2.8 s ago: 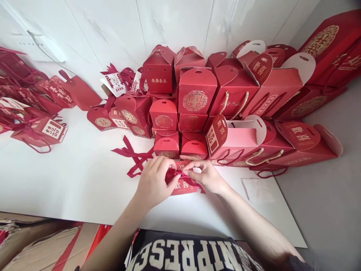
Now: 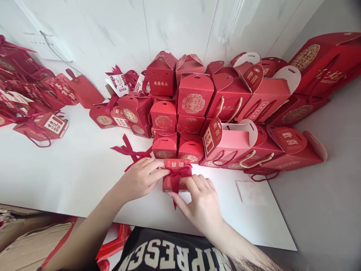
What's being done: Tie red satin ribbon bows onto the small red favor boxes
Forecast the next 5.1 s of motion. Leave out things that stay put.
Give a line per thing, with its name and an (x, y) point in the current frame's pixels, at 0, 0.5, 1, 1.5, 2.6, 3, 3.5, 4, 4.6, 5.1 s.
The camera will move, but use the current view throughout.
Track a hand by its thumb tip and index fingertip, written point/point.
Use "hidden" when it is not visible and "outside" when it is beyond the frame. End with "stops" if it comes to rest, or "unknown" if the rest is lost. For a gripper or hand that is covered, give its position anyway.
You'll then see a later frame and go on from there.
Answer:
small red favor box with satin bow: (177, 175) (175, 175) (173, 176) (173, 177) (170, 182) (172, 184) (170, 181) (171, 181) (172, 180) (174, 181)
left hand: (156, 175)/(169, 174) (163, 175)/(171, 174) (170, 176)/(162, 179) (169, 174)/(164, 179) (165, 176)/(159, 181) (166, 177)/(157, 182) (161, 173)/(152, 179) (164, 174)/(155, 184) (165, 172)/(157, 181) (165, 174)/(156, 180)
right hand: (172, 192)/(181, 186) (182, 185)/(185, 190) (185, 184)/(185, 185) (194, 170)/(190, 169) (180, 178)/(182, 179) (182, 176)/(187, 184) (183, 174)/(188, 182) (182, 174)/(188, 184) (190, 172)/(188, 168) (195, 182)/(195, 172)

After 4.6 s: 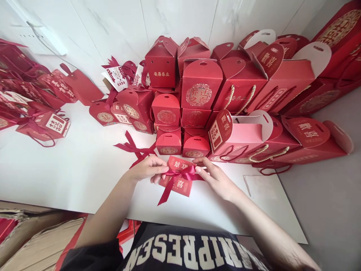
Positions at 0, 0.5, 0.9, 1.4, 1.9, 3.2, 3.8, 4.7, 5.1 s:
small red favor box with satin bow: (178, 177) (180, 178) (182, 175) (182, 175) (182, 175) (184, 177) (184, 175) (183, 175) (182, 169)
left hand: (170, 169)/(162, 179) (171, 171)/(161, 178) (177, 168)/(167, 174) (178, 181)/(174, 168) (174, 187)/(170, 196) (178, 169)/(168, 176) (175, 169)/(165, 175) (174, 167)/(163, 175) (175, 163)/(165, 171)
right hand: (197, 168)/(193, 164) (202, 179)/(202, 168) (207, 178)/(203, 175) (192, 169)/(196, 176) (193, 167)/(198, 177) (193, 166)/(205, 175) (195, 167)/(206, 176) (204, 174)/(209, 185) (211, 178)/(213, 184)

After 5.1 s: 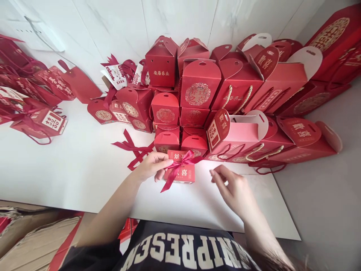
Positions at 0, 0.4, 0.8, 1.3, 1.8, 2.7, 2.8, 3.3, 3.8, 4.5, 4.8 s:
left hand: (174, 162)/(163, 170) (184, 166)/(161, 163) (184, 166)/(162, 162) (183, 165)/(161, 160) (170, 174)/(161, 162) (174, 177)/(161, 163) (174, 177)/(160, 163) (173, 165)/(163, 169) (172, 167)/(163, 170) stops
right hand: (209, 176)/(210, 183) (169, 195)/(160, 189) (173, 193)/(168, 197) (177, 209)/(171, 212) (189, 157)/(183, 152) (192, 160)/(195, 171) (192, 156)/(191, 167) (192, 159)/(197, 171) (193, 158)/(195, 168) (205, 171)/(205, 165) (209, 173)/(212, 171)

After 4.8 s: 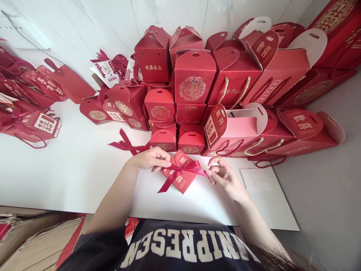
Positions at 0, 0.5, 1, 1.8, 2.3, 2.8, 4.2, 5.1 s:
small red favor box with satin bow: (181, 172) (178, 172) (181, 175) (176, 172) (115, 154) (13, 123) stops
small red favor box with gold emblem and cord: (163, 139) (163, 139) (163, 139) (163, 139) (163, 139) (163, 139) (158, 156) (157, 155)
small red favor box with gold emblem and cord: (191, 140) (191, 140) (191, 140) (191, 140) (191, 140) (191, 140) (191, 140) (205, 176)
left hand: (171, 165)/(163, 170) (164, 165)/(163, 164) (181, 165)/(171, 163) (179, 185)/(166, 155) unknown
right hand: (207, 170)/(210, 167) (215, 166)/(211, 161) (208, 173)/(208, 165) (200, 171)/(199, 164) (201, 173)/(200, 167) (198, 173)/(197, 170) (224, 144)/(215, 133) (217, 165)/(211, 173)

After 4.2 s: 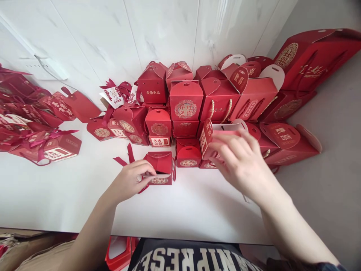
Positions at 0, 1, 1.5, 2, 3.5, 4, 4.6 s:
small red favor box with gold emblem and cord: (159, 169) (158, 169) (168, 166) (174, 164) stops
small red favor box with gold emblem and cord: (188, 154) (198, 185) (242, 161) (304, 128) stops
length of red satin ribbon: (130, 160) (130, 160) (130, 160) (130, 160) (123, 115) (158, 126) (157, 155)
left hand: (151, 174)/(154, 177) (155, 178)/(156, 151) (167, 173)/(166, 150) (170, 159)/(173, 148) (122, 98)/(127, 103) (170, 116)/(169, 127) (168, 116)/(169, 123)
right hand: (217, 156)/(208, 147) (211, 176)/(206, 184) unknown

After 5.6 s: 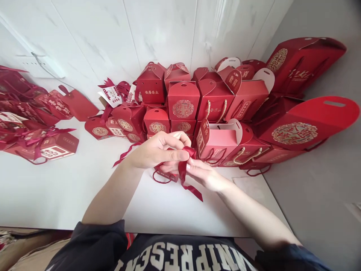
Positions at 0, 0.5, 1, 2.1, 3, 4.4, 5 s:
small red favor box with gold emblem and cord: (169, 169) (169, 169) (169, 169) (169, 169) (170, 161) (171, 156) (167, 159)
length of red satin ribbon: (184, 166) (183, 179) (195, 185) (187, 188) (196, 187) (195, 186) (189, 181)
left hand: (192, 154)/(185, 166) (169, 196)/(164, 194) (154, 203)/(162, 206) (178, 200)/(183, 186) (164, 159)/(168, 159) (170, 159)/(174, 163) (164, 164)/(164, 154)
right hand: (185, 163)/(170, 169) (182, 186)/(193, 194) (235, 179)/(246, 190) (189, 182)/(187, 175) (186, 163)/(192, 175) (181, 163)/(186, 175) (175, 153)/(176, 154)

